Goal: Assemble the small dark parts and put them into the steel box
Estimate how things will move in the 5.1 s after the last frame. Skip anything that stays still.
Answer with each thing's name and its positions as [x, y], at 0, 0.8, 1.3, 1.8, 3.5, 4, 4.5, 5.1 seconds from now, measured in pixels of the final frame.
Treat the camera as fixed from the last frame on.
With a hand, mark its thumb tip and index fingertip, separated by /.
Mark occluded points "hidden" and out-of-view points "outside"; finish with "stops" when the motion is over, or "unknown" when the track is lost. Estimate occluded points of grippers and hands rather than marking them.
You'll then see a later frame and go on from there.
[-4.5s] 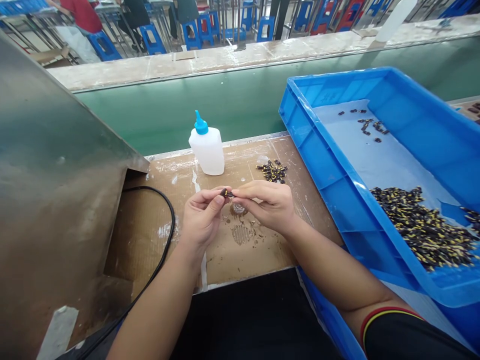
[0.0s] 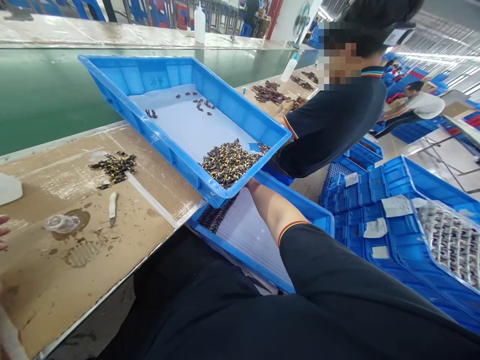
small dark part with yellow trim: hidden hidden hidden [152, 110] [68, 166] [53, 178] [46, 223] [40, 227]

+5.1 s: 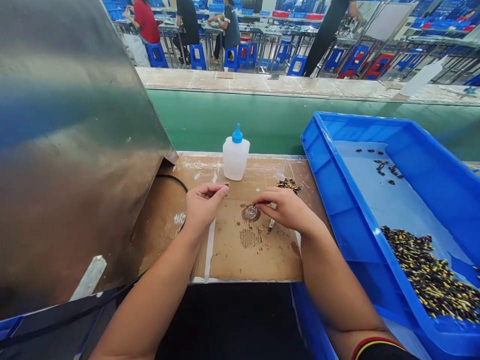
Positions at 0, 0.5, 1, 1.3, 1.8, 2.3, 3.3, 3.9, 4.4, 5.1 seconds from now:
small dark brown plastic piece: [227, 185] [224, 185] [225, 186] [226, 186] [226, 187] [225, 188] [232, 195] [234, 195] stops
small dark part with yellow trim: [253, 205] [255, 205] [254, 204] [255, 205] [257, 201] [258, 195] [237, 198] [237, 198] [238, 198] [241, 196]
left hand: [229, 186]/[225, 187] [227, 189]/[222, 188] [228, 189]/[223, 189] [228, 189]/[224, 190] [229, 190]/[224, 190] [226, 190]/[221, 193] [231, 198]/[228, 195] [235, 198]/[230, 195] [236, 199]/[233, 196] [237, 200]/[236, 196]
right hand: [259, 204]/[253, 207] [259, 204]/[255, 207] [259, 204]/[256, 206] [259, 204]/[256, 207] [261, 199]/[259, 202] [262, 197]/[261, 200] [240, 205]/[239, 201] [242, 203]/[238, 201] [243, 205]/[239, 201] [245, 201]/[241, 200]

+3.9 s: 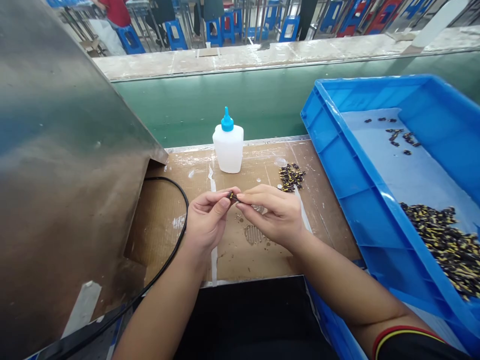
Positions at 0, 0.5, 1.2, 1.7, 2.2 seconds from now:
left hand: [231, 200]/[227, 196] [233, 200]/[229, 196] stops
right hand: [241, 204]/[236, 202] [242, 206]/[237, 203] [245, 201]/[239, 200] [250, 196]/[243, 198] [243, 200]/[238, 204]

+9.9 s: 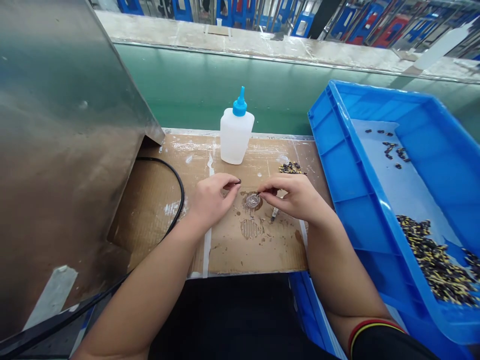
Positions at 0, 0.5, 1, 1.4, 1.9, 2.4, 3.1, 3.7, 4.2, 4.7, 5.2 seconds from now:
small dark part with yellow trim: [257, 193] [258, 192] [258, 192] [258, 192] [267, 179] [246, 180] [241, 184] stops
left hand: [238, 185]/[239, 184] [236, 183]/[236, 184] [238, 185]/[238, 187] [238, 185]/[239, 188] [240, 179]/[236, 183] [230, 175]/[230, 176] [233, 177]/[230, 182] [235, 178]/[231, 181] [237, 179]/[233, 180] [240, 181]/[235, 181] [235, 186]/[237, 185]
right hand: [263, 193]/[258, 196] [262, 193]/[260, 196] [262, 193]/[261, 196] [263, 193]/[261, 195] [269, 179]/[268, 177] [249, 189]/[250, 184] [243, 193]/[242, 191] [245, 191]/[241, 190] [246, 191]/[240, 190] stops

